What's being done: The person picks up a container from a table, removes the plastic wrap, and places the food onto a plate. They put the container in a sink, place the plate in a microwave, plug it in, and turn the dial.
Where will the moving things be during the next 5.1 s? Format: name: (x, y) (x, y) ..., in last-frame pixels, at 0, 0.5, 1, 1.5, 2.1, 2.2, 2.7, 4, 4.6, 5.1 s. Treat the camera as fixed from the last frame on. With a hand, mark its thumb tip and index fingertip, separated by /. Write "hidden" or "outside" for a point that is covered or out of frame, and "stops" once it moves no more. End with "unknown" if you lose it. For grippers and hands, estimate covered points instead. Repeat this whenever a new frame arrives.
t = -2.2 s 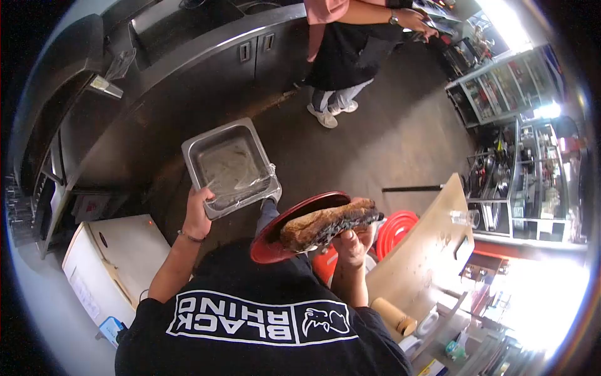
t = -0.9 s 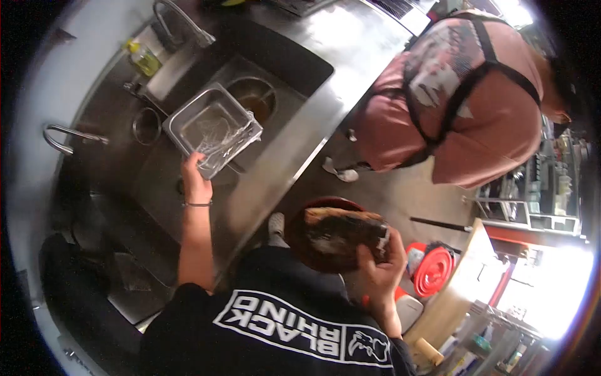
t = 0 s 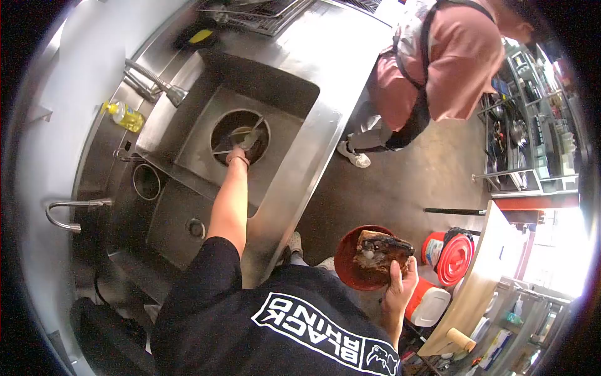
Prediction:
steel container with plastic wrap: (237, 139) (281, 139) hidden hidden hidden hidden hidden hidden hidden hidden
red plate with a piece of meat: (368, 258) (401, 244) (477, 200) (505, 150) (517, 116) (519, 110) (515, 87) (518, 75) (516, 67) (517, 64)
white microwave door: hidden hidden hidden hidden (524, 61) (524, 61) (524, 61) (519, 56) (513, 50) (511, 50)
left hand: (235, 144)/(234, 154) (286, 143)/(283, 137) (473, 176)/(474, 185) (502, 136)/(502, 142) (516, 108)/(516, 111) (517, 102)/(517, 105) (512, 80)/(512, 83) (521, 63)/(518, 59) (512, 49)/(508, 44) (514, 59)/(515, 61)
right hand: (396, 262)/(398, 253) (426, 248)/(427, 240) (486, 205)/(483, 199) (512, 153)/(511, 152) (522, 119)/(522, 121) (523, 113)/(523, 114) (520, 90)/(519, 90) (521, 76)/(521, 78) (520, 68)/(519, 70) (522, 67)/(522, 69)

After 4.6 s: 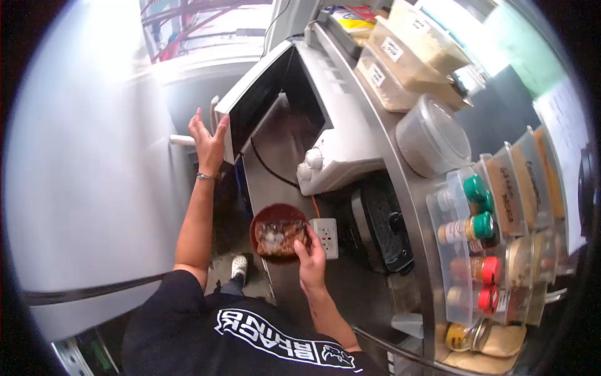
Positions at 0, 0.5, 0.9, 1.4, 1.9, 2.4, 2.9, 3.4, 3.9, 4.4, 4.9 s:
red plate with a piece of meat: (280, 233) (284, 197) (289, 135) (308, 125) (315, 123) hidden hidden hidden hidden hidden hidden
white microwave door: (254, 96) (250, 99) (250, 99) (250, 99) (250, 99) (294, 103) (295, 108) stops
left hand: (227, 123)/(199, 112) (258, 179)/(271, 183) (268, 128)/(273, 130) (301, 114)/(298, 116) (189, 113)/(190, 103) (297, 129)/(301, 129) (304, 160)/(300, 164) (312, 180)/(305, 161) (317, 169)/(309, 152) (317, 152)/(316, 169) (320, 169)/(311, 152)
right hand: (297, 242)/(304, 227) (309, 222)/(321, 204) (311, 276)/(312, 262) (323, 281)/(326, 265) (330, 302)/(322, 295) (334, 306)/(324, 299) (332, 307)/(320, 301) (333, 309)/(320, 303) (331, 305)/(321, 302) stops

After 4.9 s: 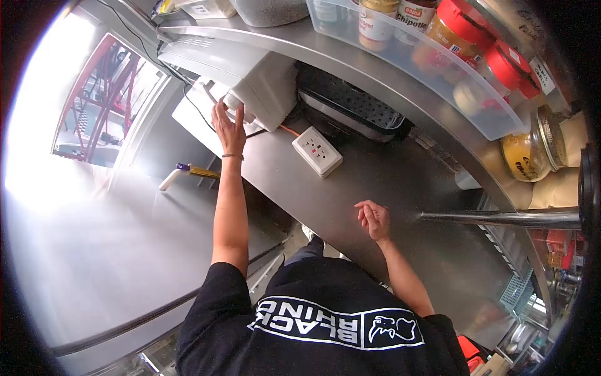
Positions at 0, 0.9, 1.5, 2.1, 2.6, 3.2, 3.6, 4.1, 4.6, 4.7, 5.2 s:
black power plug with cord: (191, 82) (191, 82) (191, 82) (173, 84) (138, 94) (330, 146) (322, 159) (304, 159) (290, 161) (291, 157) (346, 171)
left hand: (241, 104)/(226, 101) (261, 153)/(256, 148) (194, 106)/(185, 105) (171, 89)/(173, 94) (156, 116)/(152, 111) (268, 156)/(271, 148) (293, 151)/(295, 141) (296, 156)/(291, 155) (284, 164)/(286, 155) (285, 163)/(286, 154) (321, 168)/(326, 158)

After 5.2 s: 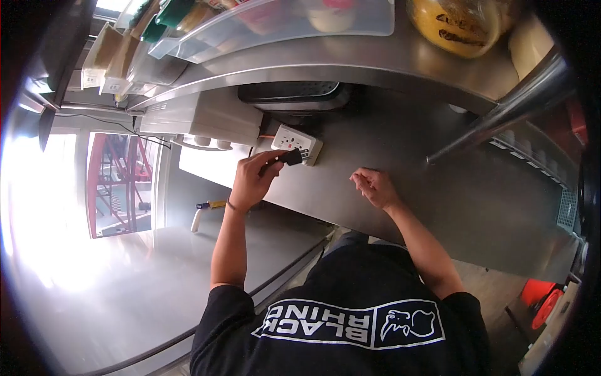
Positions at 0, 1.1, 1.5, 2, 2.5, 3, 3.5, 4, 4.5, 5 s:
black power plug with cord: (292, 157) (262, 195) (265, 156) (291, 145) stops
left hand: (278, 163)/(280, 152) (238, 190)/(252, 187) (253, 162)/(250, 159) (287, 144)/(281, 144) (296, 144)/(287, 146) (291, 145)/(289, 149) (228, 170)/(227, 168) (201, 144)/(192, 144) (197, 159)/(183, 159) (407, 261)/(411, 253)
right hand: (355, 176)/(359, 182) (353, 176)/(356, 182) (354, 176)/(358, 182) (354, 176)/(359, 183) (352, 178)/(355, 183) (346, 184)/(349, 185) (347, 184)/(349, 186) (348, 188)/(348, 190) (367, 237)/(366, 234) (408, 280)/(405, 277)

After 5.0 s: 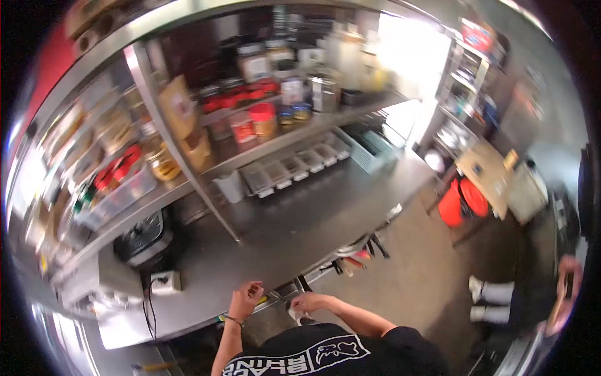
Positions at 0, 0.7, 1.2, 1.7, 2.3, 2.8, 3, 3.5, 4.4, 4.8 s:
left hand: (257, 288)/(256, 283) (302, 223)/(292, 212) (401, 318)/(397, 317) (433, 312)/(431, 313) (482, 336)/(481, 336) (472, 357)/(470, 357) (473, 364)/(471, 364) outside (474, 373)/(472, 374) (476, 368)/(473, 368)
right hand: (295, 309)/(295, 311) outside (422, 357)/(420, 358) outside outside unknown

